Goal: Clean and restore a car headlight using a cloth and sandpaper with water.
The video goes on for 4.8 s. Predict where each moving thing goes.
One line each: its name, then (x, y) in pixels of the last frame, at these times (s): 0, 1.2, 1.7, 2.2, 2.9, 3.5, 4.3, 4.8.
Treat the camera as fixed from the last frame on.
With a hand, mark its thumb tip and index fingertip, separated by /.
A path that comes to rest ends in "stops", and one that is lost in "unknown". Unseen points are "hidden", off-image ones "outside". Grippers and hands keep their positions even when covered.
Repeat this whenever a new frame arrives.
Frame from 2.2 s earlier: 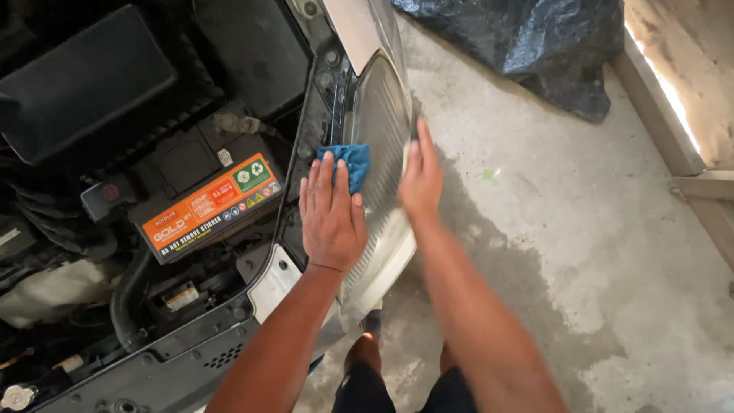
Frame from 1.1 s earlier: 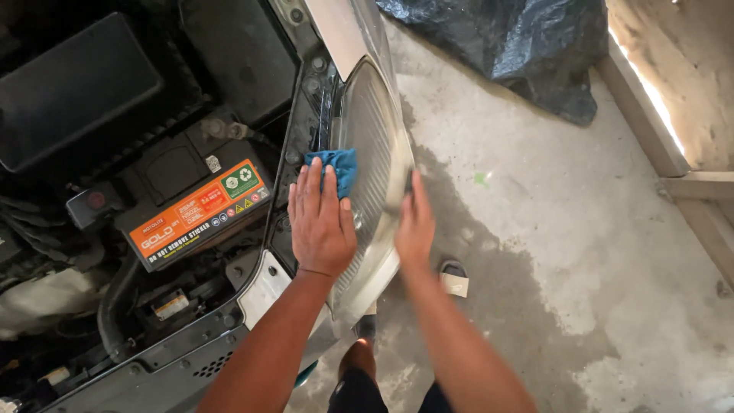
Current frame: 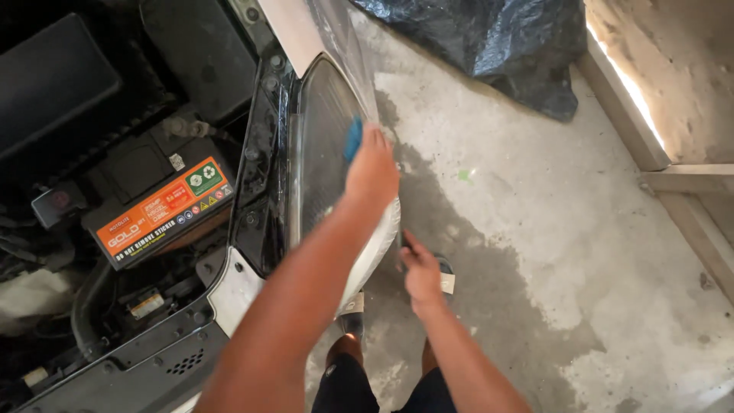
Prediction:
blue cloth: (357, 140) (317, 206) stops
dark sandpaper block: (403, 247) (382, 195) (374, 221) (383, 199) (386, 194) (386, 198) (376, 222) (359, 252)
left hand: (391, 171)/(380, 146) (329, 234)/(332, 206) stops
right hand: (401, 248)/(402, 232) (378, 213)/(385, 191) (375, 226)/(381, 204) (382, 209)/(386, 187) (389, 200)/(389, 177) (386, 206)/(386, 182) (377, 231)/(382, 209) (361, 256)/(368, 236)

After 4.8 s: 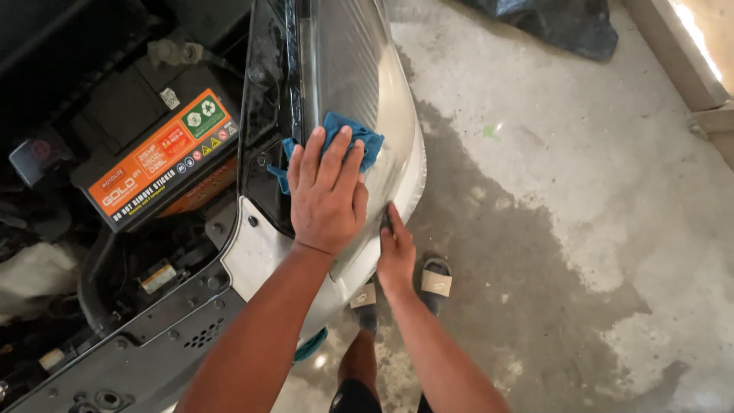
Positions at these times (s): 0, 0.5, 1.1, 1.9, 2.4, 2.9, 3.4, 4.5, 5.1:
blue cloth: (341, 143) (341, 141) (339, 146) (340, 144) (349, 136) (389, 164) (320, 126) (322, 126) (322, 133)
dark sandpaper block: (387, 219) (394, 200) (397, 193) (399, 195) (387, 231) (445, 249) (395, 190) (379, 215) (387, 208)
left hand: (358, 178)/(358, 144) (359, 177)/(359, 143) (358, 179)/(358, 145) (359, 178)/(359, 144) (368, 164)/(369, 130) (403, 203)/(402, 176) (334, 181)/(343, 147) (342, 162)/(340, 124) (341, 163)/(340, 125)
right hand: (389, 222)/(396, 201) (392, 211)/(400, 189) (401, 198)/(407, 175) (398, 199)/(405, 179) (395, 233)/(397, 211) (445, 250)/(446, 230) (390, 203)/(393, 181) (376, 224)/(385, 202) (387, 206)/(396, 185)

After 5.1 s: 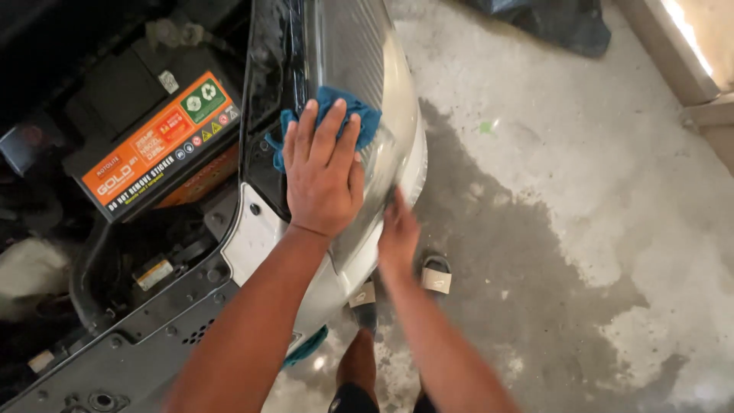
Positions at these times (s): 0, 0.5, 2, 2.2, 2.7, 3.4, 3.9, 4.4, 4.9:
blue cloth: (336, 119) (336, 105) (338, 115) (333, 108) (334, 115) (339, 122) (338, 123) (380, 95) (334, 233)
dark sandpaper block: (392, 201) (380, 212) (393, 196) (364, 239) (376, 223) (369, 250) (386, 214) (416, 238) (422, 249)
left hand: (354, 150)/(354, 110) (355, 149)/(356, 110) (355, 155)/(354, 116) (352, 154)/(353, 114) (355, 156)/(355, 117) (355, 155)/(354, 116) (357, 158)/(357, 118) (421, 131)/(424, 94) (337, 282)/(332, 265)
right hand: (393, 198)/(401, 177) (386, 218)/(395, 195) (382, 212)/(390, 194) (370, 243)/(380, 223) (372, 237)/(379, 217) (366, 251)/(376, 229) (376, 231)/(386, 212) (413, 254)/(413, 230) (426, 245)/(426, 227)

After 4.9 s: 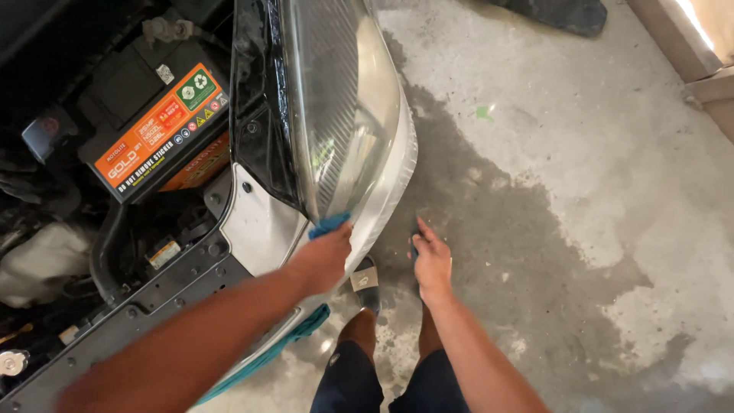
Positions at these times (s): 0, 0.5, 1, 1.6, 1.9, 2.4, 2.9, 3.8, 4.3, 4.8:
blue cloth: (329, 226) (329, 112) (326, 110) (322, 112) (325, 120) (324, 115) (324, 123) (292, 74) stops
dark sandpaper block: (414, 243) (357, 231) (364, 218) (384, 165) (390, 169) (395, 141) (378, 176) (351, 160) (341, 181) (343, 181)
left hand: (331, 272)/(327, 257) (345, 144)/(350, 113) (344, 147)/(346, 113) (339, 151)/(339, 116) (341, 154)/(340, 118) (342, 156)/(342, 120) (341, 150)/(339, 115) (298, 106)/(285, 66) stops
right hand: (418, 239)/(419, 222) (359, 229)/(367, 211) (366, 216)/(374, 198) (380, 189)/(388, 170) (381, 181)/(390, 162) (391, 170)/(397, 151) (374, 180)/(383, 156) (354, 173)/(355, 144) (346, 191)/(348, 160) (351, 190)/(352, 160)

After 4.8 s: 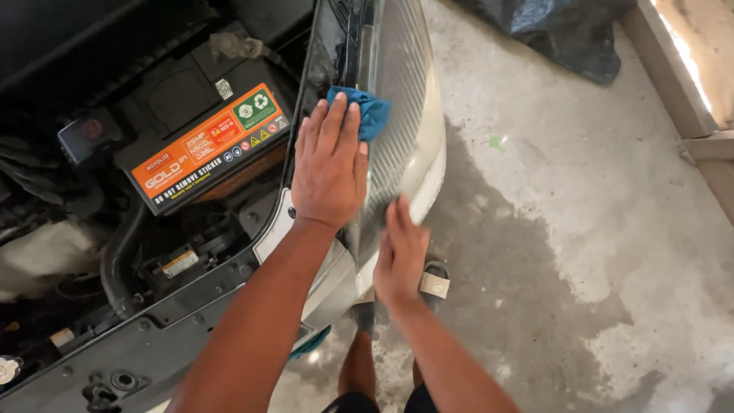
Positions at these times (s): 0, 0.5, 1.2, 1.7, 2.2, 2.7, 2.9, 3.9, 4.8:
blue cloth: (360, 111) (360, 112) (362, 113) (365, 113) (369, 115) (362, 116) (365, 113) hidden (392, 67)
dark sandpaper block: (388, 215) (385, 210) (417, 156) (438, 141) (449, 137) (436, 125) (392, 207) (394, 199) (417, 207)
right hand: (393, 223)/(399, 195) (391, 220)/(395, 189) (415, 178)/(417, 148) (430, 167)/(443, 140) (443, 158)/(451, 134) (432, 153)/(441, 126) (407, 214)/(415, 185) (400, 199)/(407, 172) (416, 216)/(425, 191)

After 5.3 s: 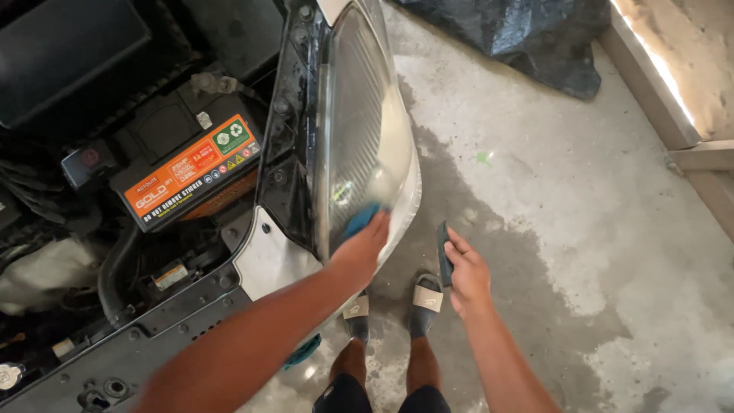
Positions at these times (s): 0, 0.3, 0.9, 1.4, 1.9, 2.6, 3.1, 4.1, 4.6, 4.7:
blue cloth: (362, 221) (372, 116) (332, 165) (291, 138) (290, 129) stops
dark sandpaper block: (444, 254) (444, 264) (404, 236) (341, 208) (334, 185) (352, 54) hidden hidden (344, 75) hidden
left hand: (375, 255)/(379, 226) (410, 162)/(412, 131) (322, 209)/(339, 176) (297, 167)/(291, 133) (301, 160)/(290, 124) stops
right hand: (448, 244)/(444, 229) (448, 257)/(444, 242) (405, 234)/(406, 217) (347, 214)/(348, 193) (347, 198)/(336, 173) (361, 105)/(353, 77) (371, 113)/(366, 87) (338, 111)/(326, 88) (353, 107)/(343, 75) (353, 167)/(343, 137)

